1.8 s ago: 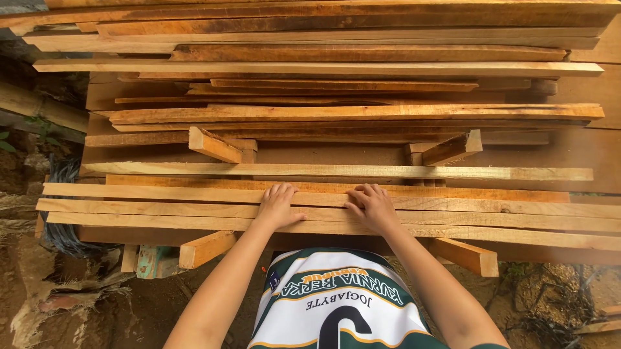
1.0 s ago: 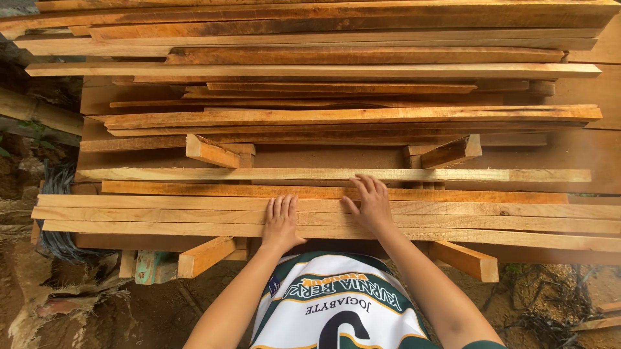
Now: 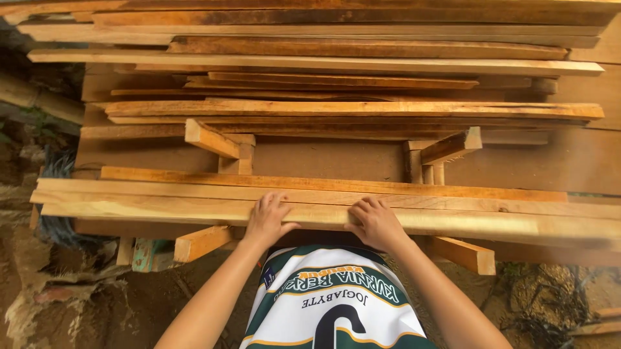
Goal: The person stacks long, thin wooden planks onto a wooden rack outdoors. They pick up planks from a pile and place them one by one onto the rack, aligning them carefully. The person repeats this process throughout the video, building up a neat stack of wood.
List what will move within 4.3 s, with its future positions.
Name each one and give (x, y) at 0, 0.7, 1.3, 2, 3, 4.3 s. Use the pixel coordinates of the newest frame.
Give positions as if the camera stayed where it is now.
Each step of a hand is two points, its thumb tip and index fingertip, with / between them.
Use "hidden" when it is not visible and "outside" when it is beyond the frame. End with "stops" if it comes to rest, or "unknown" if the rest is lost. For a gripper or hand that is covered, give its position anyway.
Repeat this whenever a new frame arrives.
long pale wooden plank: (318, 63) (318, 63) (318, 63) (318, 63) (318, 63) (333, 69)
left hand: (296, 227)/(291, 209) (292, 232)/(293, 216) (296, 235)/(299, 218) (301, 235)/(298, 218) (312, 150)/(306, 149) (287, 78)/(282, 62)
right hand: (346, 227)/(349, 211) (345, 234)/(343, 218) (349, 236)/(349, 221) (337, 205)/(346, 184) (337, 138)/(340, 133) (374, 85)/(395, 82)

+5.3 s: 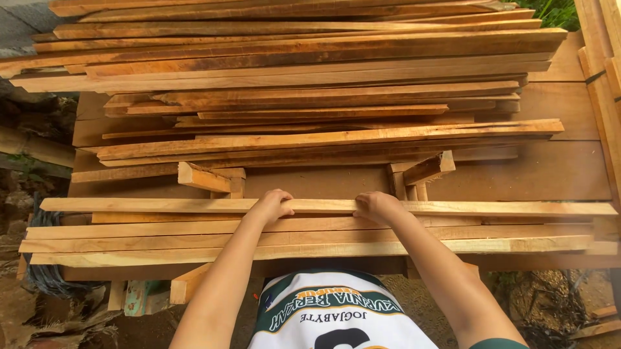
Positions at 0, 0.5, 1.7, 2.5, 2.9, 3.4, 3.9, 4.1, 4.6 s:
long pale wooden plank: (325, 206) (322, 207) (322, 206) (322, 206) (319, 206) (322, 205) (311, 197) stops
left hand: (291, 216)/(291, 200) (296, 222)/(286, 206) (296, 224)/(286, 204) (295, 227)/(286, 201) (295, 228)/(285, 202) (298, 222)/(286, 204) (302, 175)/(288, 181) (294, 88)/(291, 89) (273, 19)/(253, 18)
right hand: (358, 216)/(359, 200) (353, 209)/(358, 203) (346, 208)/(348, 200) (321, 202)/(343, 207) (319, 203)/(343, 207) (321, 203)/(344, 207) (332, 154)/(339, 152) (332, 71)/(342, 54) (327, 27)/(343, 23)

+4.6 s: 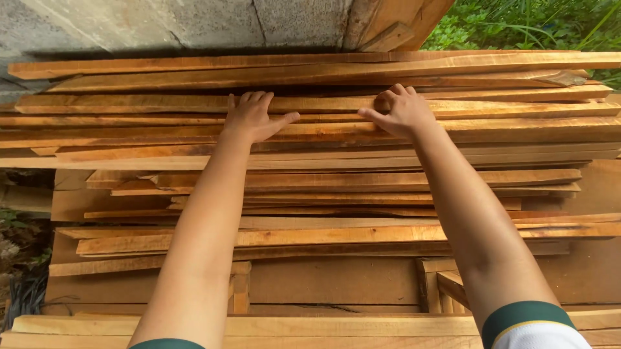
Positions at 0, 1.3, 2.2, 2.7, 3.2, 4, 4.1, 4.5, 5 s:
long light tan wooden plank: hidden (309, 161) (319, 171) (328, 165) (336, 234) outside outside (339, 338) outside
pale plank with tapered end: hidden (342, 178) (323, 180) (332, 175) (336, 229) (328, 219) stops
orange-brown wooden plank: (340, 141) (334, 217) (337, 229) stops
thin orange wooden plank: hidden (306, 233) (319, 251) stops
left hand: (298, 113)/(270, 97) (295, 202)/(284, 195) (262, 192)/(260, 165) (246, 173)/(256, 150) (263, 249)/(257, 225) outside outside/(282, 343) outside/(291, 327) outside/(295, 338)
right hand: (363, 113)/(381, 101) (372, 197)/(388, 200) (376, 185)/(381, 158) (398, 192)/(404, 158) (392, 260)/(397, 223) outside/(413, 347) outside/(406, 342) (383, 347)/(388, 326) outside/(392, 346)

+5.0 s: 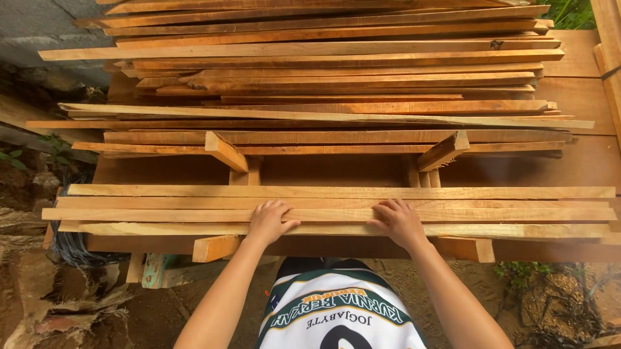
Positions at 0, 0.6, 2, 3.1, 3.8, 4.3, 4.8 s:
long light tan wooden plank: (328, 215) (320, 214) (325, 213) (319, 217) (318, 223) stops
left hand: (298, 223)/(292, 209) (297, 229)/(292, 207) (296, 229)/(294, 207) (300, 239)/(295, 209) (306, 201)/(298, 199) (295, 132)/(293, 118) (289, 137)/(288, 120)
right hand: (369, 221)/(373, 209) (364, 220)/(373, 209) (345, 218)/(349, 209) (335, 218)/(345, 192) (326, 169)/(331, 168) (360, 129)/(359, 118) (377, 139)/(382, 116)

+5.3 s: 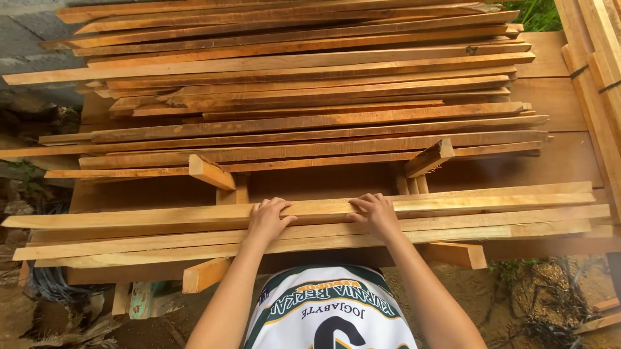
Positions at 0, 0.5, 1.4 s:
left hand: (293, 219)/(290, 206) (300, 239)/(288, 213) (300, 236)/(290, 218)
right hand: (350, 218)/(351, 203) (346, 223)/(349, 210) (336, 225)/(342, 215)

